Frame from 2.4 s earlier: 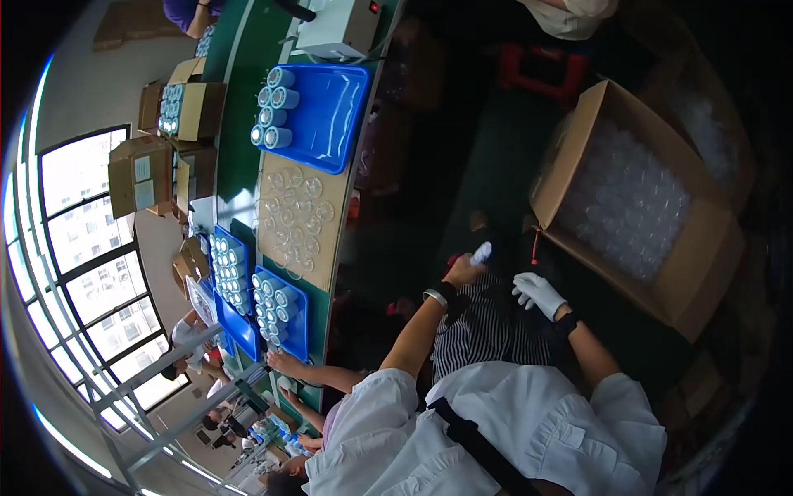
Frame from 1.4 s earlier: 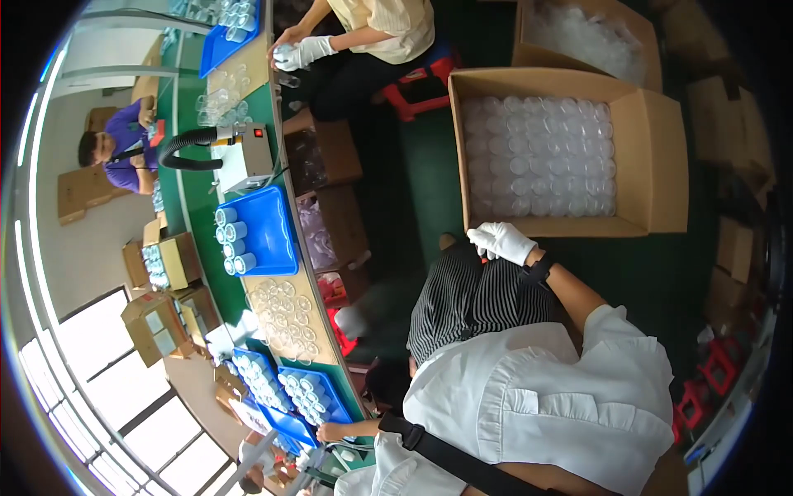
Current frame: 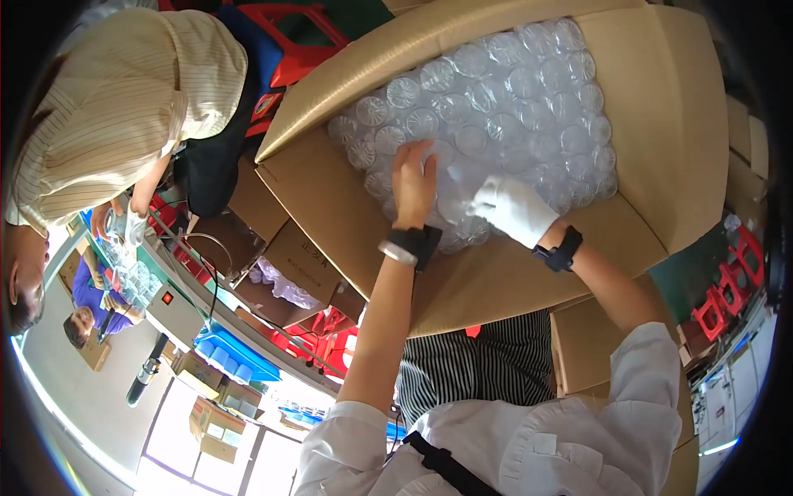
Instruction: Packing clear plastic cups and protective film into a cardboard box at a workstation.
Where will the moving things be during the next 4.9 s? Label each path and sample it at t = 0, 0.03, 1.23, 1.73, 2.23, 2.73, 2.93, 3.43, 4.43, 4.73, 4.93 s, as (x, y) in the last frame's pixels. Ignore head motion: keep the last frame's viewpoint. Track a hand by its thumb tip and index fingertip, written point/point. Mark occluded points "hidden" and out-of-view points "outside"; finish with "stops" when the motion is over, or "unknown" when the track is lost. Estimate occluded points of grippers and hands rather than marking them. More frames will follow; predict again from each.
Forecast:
bunch of clear plastic film bags: (461, 196) (461, 194) (491, 208) (515, 147) (527, 158) (504, 157) (497, 152) (548, 128) (518, 190) (507, 172) (501, 168)
left hand: (429, 154)/(429, 144) (430, 154)/(429, 143) (456, 132)/(446, 125) (461, 137)/(447, 136) (453, 136)/(453, 135) (441, 144)/(441, 141) (414, 149)/(413, 150) (430, 165)/(424, 152) (436, 197)/(436, 187) (441, 206)/(438, 199) (425, 191)/(418, 185)
right hand: (476, 215)/(479, 209) (476, 216)/(480, 211) (487, 219)/(494, 218) (515, 142)/(523, 143) (544, 152)/(545, 148) (509, 144)/(513, 139) (515, 149)/(514, 145) (602, 114)/(593, 110) (533, 172)/(536, 169) (524, 162)/(529, 156) (514, 169)/(518, 159)

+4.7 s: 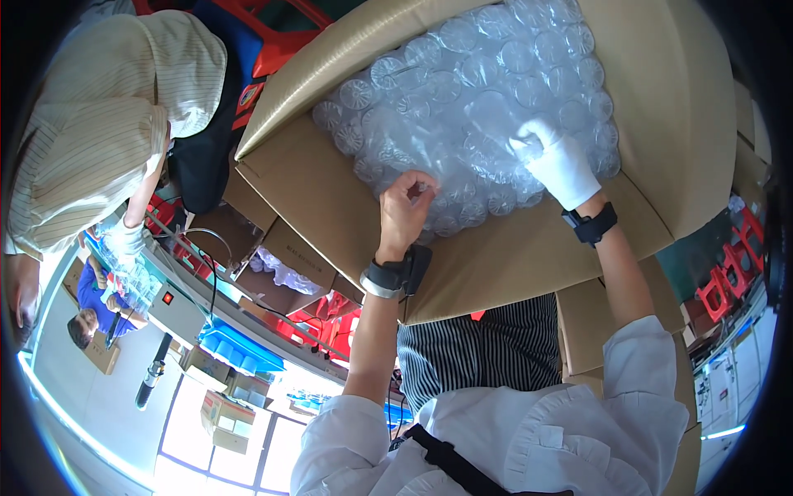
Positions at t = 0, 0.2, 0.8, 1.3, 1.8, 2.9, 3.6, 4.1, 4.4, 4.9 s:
bunch of clear plastic film bags: (502, 151) (495, 147) (458, 144) (473, 207) (512, 185) (477, 109) (477, 141) (498, 126) (499, 93) (466, 88)
left hand: (433, 189)/(429, 182) (414, 174)/(407, 168) (377, 170)/(373, 168) (413, 180)/(410, 176) (429, 99)/(427, 80) (423, 92)/(422, 87) (456, 129)/(463, 124) (453, 60)/(467, 50) (458, 72)/(459, 58) (429, 78)/(432, 68)
right hand: (519, 141)/(525, 135) (509, 149)/(513, 138) (459, 152)/(463, 139) (472, 200)/(482, 190) (509, 167)/(516, 154) (467, 91)/(467, 86) (469, 129)/(479, 127) (496, 116)/(501, 101) (490, 82)/(486, 67) (473, 79)/(468, 63)

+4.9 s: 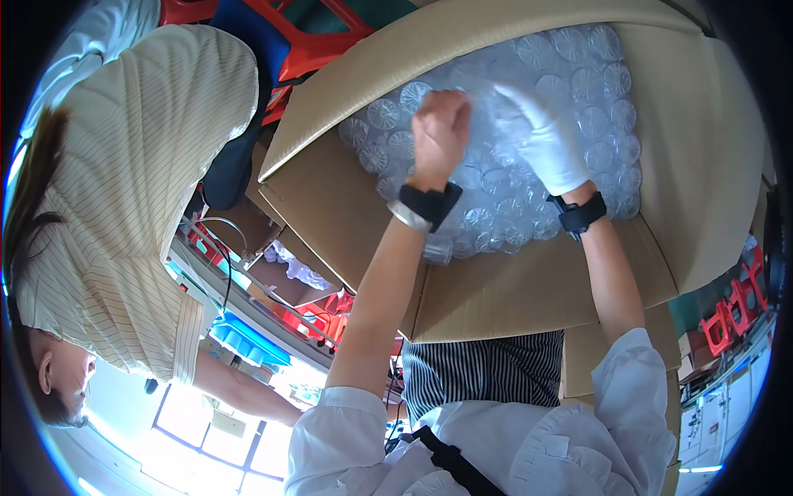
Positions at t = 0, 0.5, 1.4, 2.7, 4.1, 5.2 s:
bunch of clear plastic film bags: (502, 124) (533, 110) (476, 133) (491, 153) (489, 139) (454, 167)
left hand: (465, 109)/(470, 99) (426, 116)/(433, 95) (446, 115)/(446, 105) (405, 114)/(404, 104) (441, 190)/(444, 170) (419, 192)/(418, 181)
right hand: (510, 116)/(508, 99) (557, 112)/(551, 80) (472, 125)/(466, 100) (476, 132)/(474, 112) (498, 123)/(478, 107) (466, 156)/(448, 142)

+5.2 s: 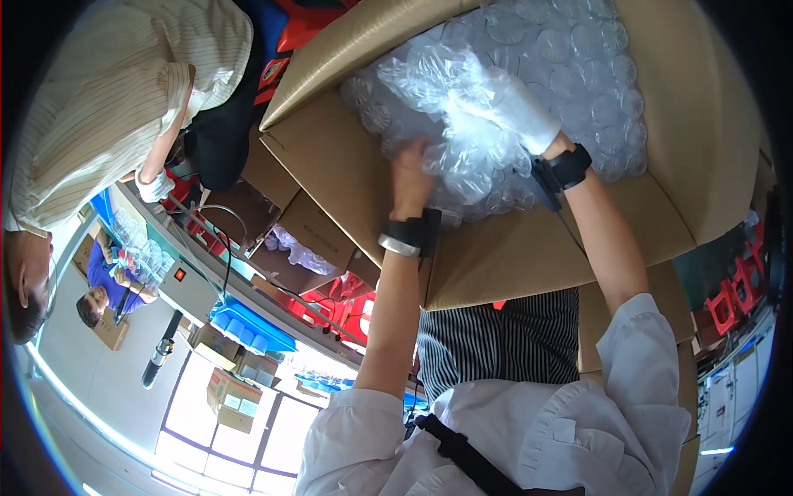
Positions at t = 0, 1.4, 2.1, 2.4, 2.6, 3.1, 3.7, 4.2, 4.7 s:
bunch of clear plastic film bags: (458, 118) (460, 133) (473, 128) (443, 105) (467, 107) (488, 128) (454, 134) (468, 181) (452, 171)
left hand: (422, 152)/(421, 141) (413, 110)/(407, 95) (382, 95)/(382, 86) (392, 83)/(399, 73) (386, 115)/(390, 106) (401, 126)/(402, 119) (417, 144)/(411, 134) (415, 156)/(416, 148) (385, 155)/(378, 149)
right hand: (469, 107)/(451, 94) (438, 121)/(432, 105) (455, 92)/(454, 79) (420, 88)/(422, 73) (452, 57)/(443, 48) (468, 101)/(466, 83) (437, 98)/(424, 81) (444, 148)/(441, 123) (429, 129)/(414, 116)

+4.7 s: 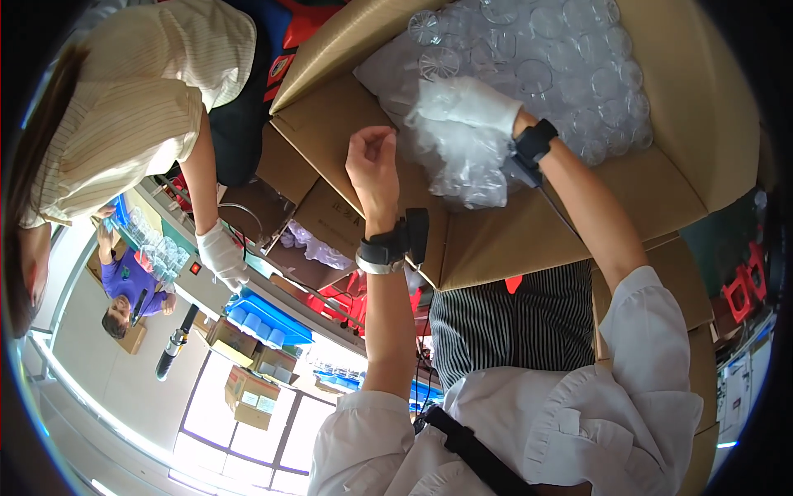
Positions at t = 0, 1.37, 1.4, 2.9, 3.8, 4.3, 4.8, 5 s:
bunch of clear plastic film bags: (461, 149) (466, 132) (476, 126) (496, 160) (503, 177) (473, 211) (603, 149) (605, 149)
left hand: (394, 134)/(386, 129) (426, 183)/(425, 173) (433, 186)/(435, 177) (427, 154)/(427, 147) (432, 178)/(433, 174) (418, 162)/(418, 155) (535, 172)/(501, 150) (529, 164)/(491, 141)
right hand: (436, 109)/(421, 97) (444, 98)/(424, 79) (459, 92)/(441, 69) (477, 127)/(471, 113) (472, 142)/(462, 129) (443, 179)/(442, 175) (581, 93)/(575, 89) (583, 95)/(575, 91)

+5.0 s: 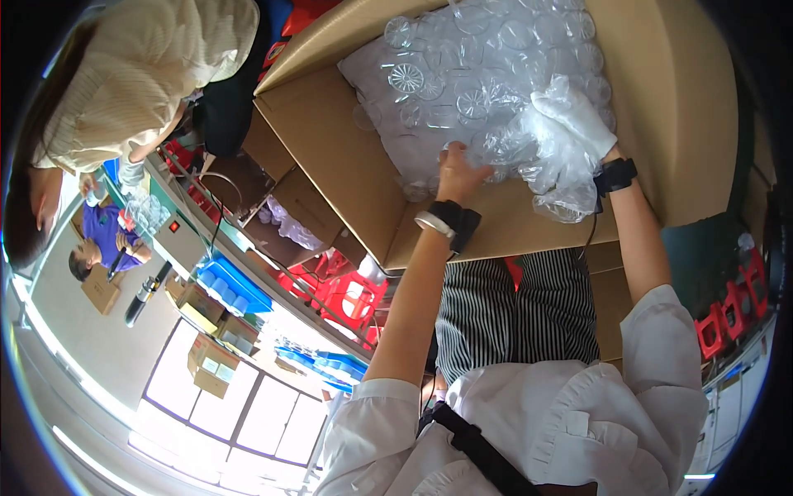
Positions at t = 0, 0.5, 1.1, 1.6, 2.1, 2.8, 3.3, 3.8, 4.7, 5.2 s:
bunch of clear plastic film bags: (555, 155) (555, 162) (471, 174) (500, 185) (464, 212) (571, 157) (526, 189) (507, 228) (511, 180) (518, 174)
left hand: (487, 165)/(454, 140) (444, 162)/(431, 152) (434, 152)/(433, 148) (431, 171)/(431, 163) (416, 163)/(413, 152) (471, 176)/(476, 166) (463, 158)/(468, 149) (471, 149)/(466, 144) (428, 191)/(434, 187) (435, 197)/(434, 196)
right hand: (538, 103)/(533, 99) (533, 111)/(530, 103) (445, 142)/(447, 136) (477, 153)/(479, 145) (441, 173)/(438, 166) (553, 122)/(552, 114) (495, 154)/(493, 140) (493, 224)/(490, 220) (483, 154)/(482, 140) (490, 143)/(490, 132)

